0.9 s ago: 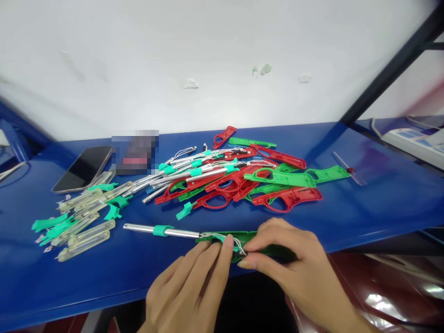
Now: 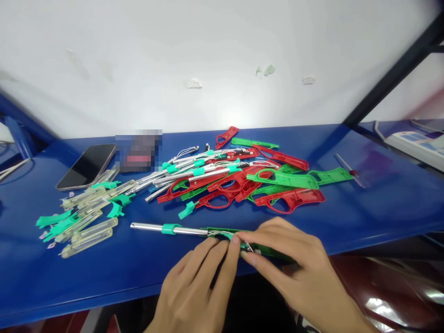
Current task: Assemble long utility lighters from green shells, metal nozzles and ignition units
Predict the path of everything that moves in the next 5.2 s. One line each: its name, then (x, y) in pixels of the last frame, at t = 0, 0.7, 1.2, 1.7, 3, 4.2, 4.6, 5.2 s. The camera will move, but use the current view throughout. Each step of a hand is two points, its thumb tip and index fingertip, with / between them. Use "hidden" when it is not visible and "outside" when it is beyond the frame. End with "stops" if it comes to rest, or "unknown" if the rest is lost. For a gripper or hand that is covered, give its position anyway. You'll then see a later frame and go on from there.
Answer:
green lighter shell half: (261, 248) (261, 248) (261, 247) (260, 245) (257, 243) stops
left hand: (216, 278)/(236, 250) (217, 266)/(238, 243) (218, 261)/(238, 240) (227, 267)/(239, 241) (194, 245)/(216, 231) (183, 236)/(203, 231) (180, 237)/(207, 231) (180, 246)/(210, 233)
right hand: (246, 252)/(237, 240) (246, 250)/(236, 239) (244, 250)/(238, 240) (251, 244)/(243, 245) (250, 245)/(249, 252) stops

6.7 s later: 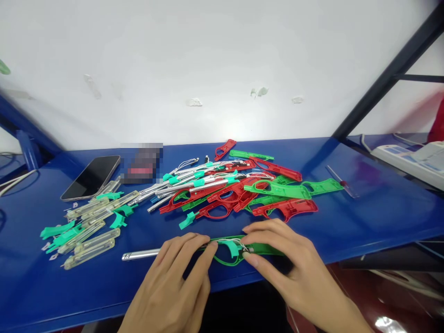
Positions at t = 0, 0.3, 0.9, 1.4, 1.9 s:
left hand: (198, 263)/(217, 247) (199, 264)/(217, 246) (199, 265)/(216, 246) (194, 265)/(216, 248) (174, 233)/(189, 220)
right hand: (247, 253)/(241, 251) (247, 253)/(238, 252) (247, 250)/(237, 249) (265, 234)/(252, 241) (264, 234)/(252, 244)

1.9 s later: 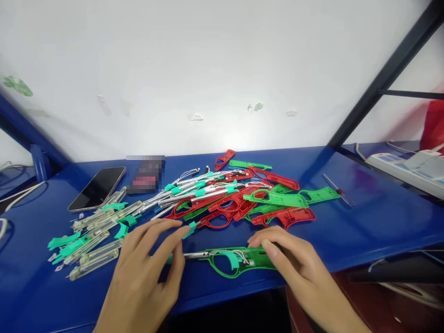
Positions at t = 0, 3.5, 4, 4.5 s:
green lighter shell half: (254, 259) (243, 262) stops
clear plastic fuel tank: hidden (270, 238) (271, 238) (274, 246)
left hand: (177, 242)/(191, 229) (47, 258)/(55, 259) unknown
right hand: (262, 242)/(252, 252) (274, 247)/(271, 244) (272, 241)/(268, 241) (273, 250)/(270, 250)

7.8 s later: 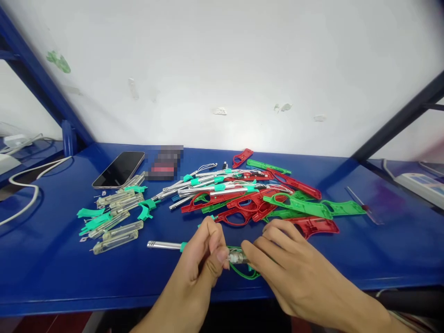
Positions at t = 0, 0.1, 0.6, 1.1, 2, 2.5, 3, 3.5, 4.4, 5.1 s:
green lighter shell half: (253, 268) (253, 268) (253, 268) (253, 268) (290, 267) (284, 263) (273, 265) (268, 268) (271, 253) (271, 253)
metal nozzle with teal collar: (184, 247) (184, 247) (184, 247) (184, 247) (173, 245) hidden hidden hidden (185, 224) (186, 227)
clear plastic fuel tank: (241, 256) (241, 256) (238, 251) (308, 246) (302, 241) (300, 241) (301, 244) (298, 244) (299, 243) (295, 246)
left hand: (231, 242)/(215, 262) (230, 241)/(214, 262) (227, 237)/(216, 259) (244, 255)/(257, 253) (288, 263)/(279, 269) (291, 255)/(284, 229) (272, 258)/(268, 237) (272, 265)/(272, 246) (259, 232)/(265, 240) (257, 236)/(268, 235)
right hand: (266, 258)/(243, 252) (266, 256)/(243, 254) (258, 250)/(239, 252) (310, 252)/(298, 250) (306, 246)/(295, 253) (304, 246)/(294, 250) (302, 251)/(295, 247) (300, 251)/(294, 249) (301, 251)/(293, 244) (298, 252)/(293, 242)

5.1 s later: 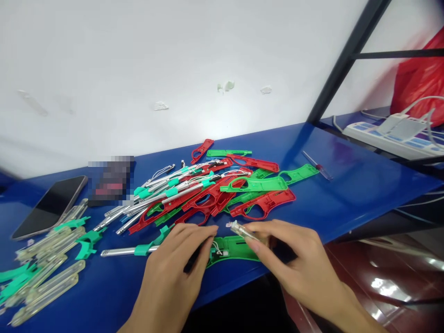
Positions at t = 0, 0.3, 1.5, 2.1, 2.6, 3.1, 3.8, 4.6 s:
metal nozzle with teal collar: (142, 250) (140, 251) (140, 253) (140, 255) (139, 256) (138, 257) (139, 257) (134, 261)
clear plastic fuel tank: (247, 234) (239, 243) stops
left hand: (208, 238)/(219, 233) (208, 240)/(220, 234) (207, 244)/(212, 252) (207, 246)/(211, 260) (209, 248)/(215, 260) (208, 249)/(214, 262) (209, 242)/(219, 237) (207, 245)/(221, 239)
right hand: (250, 240)/(244, 231) (245, 242)/(234, 242) (243, 242)/(232, 241) (244, 243)/(231, 240) (243, 243)/(231, 241) (242, 243)/(229, 241) (244, 237)/(232, 238) (241, 239)/(229, 236)

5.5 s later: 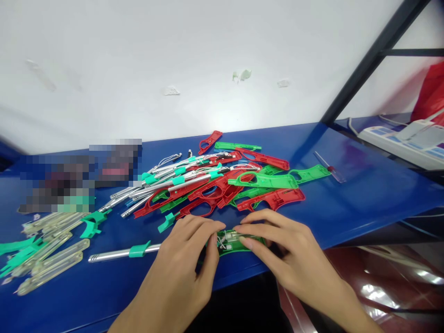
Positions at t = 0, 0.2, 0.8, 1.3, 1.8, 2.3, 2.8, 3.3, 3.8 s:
metal nozzle with teal collar: (137, 251) (138, 251) (138, 251) (135, 259) (137, 258) (138, 258) (138, 258) (139, 256) (146, 247)
left hand: (212, 235)/(227, 231) (211, 238)/(228, 234) (206, 249)/(225, 250) (205, 252)/(228, 253) (205, 252)/(226, 250) (207, 260)/(230, 251) (208, 265)/(228, 251) (213, 259)/(232, 243) (211, 258)/(235, 239)

